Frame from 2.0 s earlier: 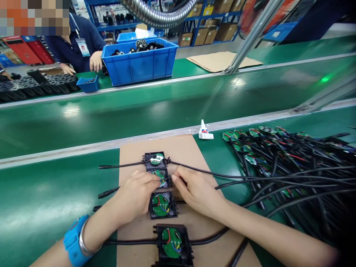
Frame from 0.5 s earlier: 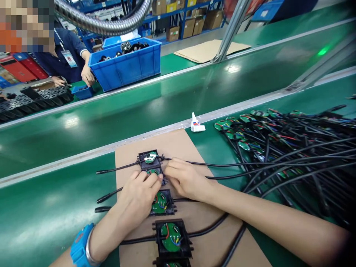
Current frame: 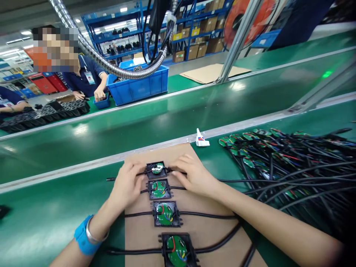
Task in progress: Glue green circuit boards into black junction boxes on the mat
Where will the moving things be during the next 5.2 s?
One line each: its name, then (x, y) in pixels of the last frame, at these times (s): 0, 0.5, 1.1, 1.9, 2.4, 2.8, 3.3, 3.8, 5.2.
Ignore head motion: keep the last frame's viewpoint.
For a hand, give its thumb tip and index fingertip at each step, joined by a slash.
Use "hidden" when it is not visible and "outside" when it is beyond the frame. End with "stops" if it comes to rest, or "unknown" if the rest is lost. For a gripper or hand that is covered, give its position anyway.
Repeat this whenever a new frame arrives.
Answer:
black junction box with green board and cables: (156, 170) (156, 170) (154, 170) (154, 170) (155, 168) (157, 168) (157, 168) (157, 168) (147, 172)
left hand: (143, 178)/(149, 172) (142, 168)/(144, 171) (142, 171)/(143, 173) (142, 169)/(142, 174) (141, 182)/(149, 169) (149, 175)/(153, 171) (151, 178)/(158, 175) (150, 179)/(159, 175) (140, 174)/(144, 174)
right hand: (175, 174)/(169, 172) (167, 168)/(168, 171) (161, 169)/(161, 173) (163, 173)/(159, 173) (163, 173)/(158, 172) (169, 169)/(166, 169) (167, 167)/(167, 170) (168, 171)/(166, 172) (151, 173)/(153, 175)

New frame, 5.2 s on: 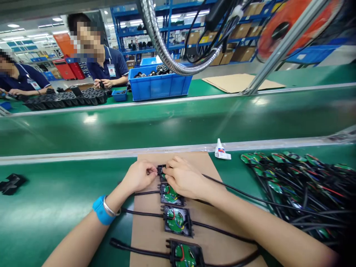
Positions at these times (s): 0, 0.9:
row of wired black junction boxes: (177, 220) (182, 257)
left hand: (153, 174)/(156, 174) outside/(150, 256)
right hand: (166, 175)/(167, 177) outside/(208, 262)

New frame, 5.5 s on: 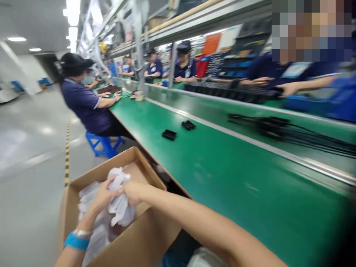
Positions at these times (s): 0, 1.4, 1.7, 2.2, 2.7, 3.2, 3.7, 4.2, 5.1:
white wrapping sheet: (120, 197) (351, 194) outside outside outside outside hidden outside (276, 149)
white wrapping sheet: hidden hidden (275, 181) (284, 174) (313, 192) outside hidden (307, 89) (228, 126)
white wrapping sheet: hidden (261, 156) (261, 156) (261, 156) (261, 156) (261, 156) (261, 156) (260, 154) (235, 169)
empty black junction box: hidden hidden hidden hidden hidden (256, 195) (263, 201) (255, 196) (255, 196)
left hand: (124, 187)/(120, 178) (320, 182)/(341, 178) (343, 216)/(326, 168) (283, 206)/(298, 186) (285, 203)/(271, 168) (301, 202)/(266, 160) (303, 196)/(280, 177) (239, 155)/(239, 152) (217, 148)/(211, 150)
right hand: (131, 199)/(128, 192) (328, 165)/(322, 163) outside outside (278, 154)/(279, 154) unknown

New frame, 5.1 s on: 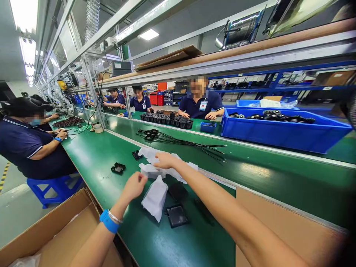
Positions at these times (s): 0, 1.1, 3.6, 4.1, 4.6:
white wrapping sheet: (153, 156) (162, 163) hidden hidden hidden
white wrapping sheet: (155, 196) (140, 150) hidden hidden hidden
empty black junction box: (227, 212) (227, 212) (227, 212) (227, 212) (217, 193)
left hand: (146, 178)/(144, 179) (127, 120)/(128, 123) unknown
right hand: (155, 165)/(155, 161) (164, 159)/(166, 157) unknown

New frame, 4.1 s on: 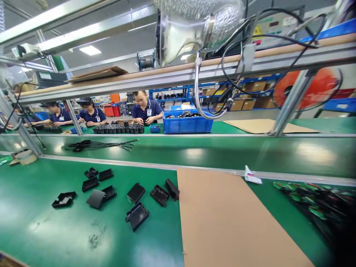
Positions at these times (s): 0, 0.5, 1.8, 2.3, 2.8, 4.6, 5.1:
empty black junction box: (172, 190) (164, 178) (164, 176) (206, 183) (209, 186) stops
empty black junction box: (160, 196) (160, 196) (165, 191) (207, 200) hidden hidden hidden
empty black junction box: (136, 193) (136, 193) (166, 205) (226, 223) hidden hidden hidden
empty black junction box: (137, 216) (137, 216) (171, 227) (247, 258) hidden hidden hidden
right hand: (190, 251)/(177, 238) (161, 182)/(164, 179) (164, 185)/(162, 183) (211, 190)/(204, 192) unknown

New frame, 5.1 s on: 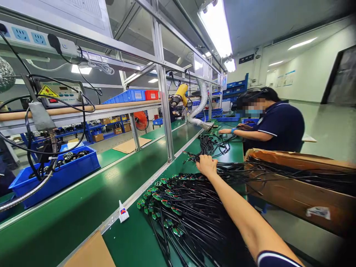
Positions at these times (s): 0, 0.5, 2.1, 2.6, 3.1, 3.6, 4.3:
bunch of green circuit boards with cables: (196, 158) (158, 257) hidden hidden outside outside outside
right hand: (196, 161)/(199, 157) outside/(164, 257) outside outside/(7, 248) unknown

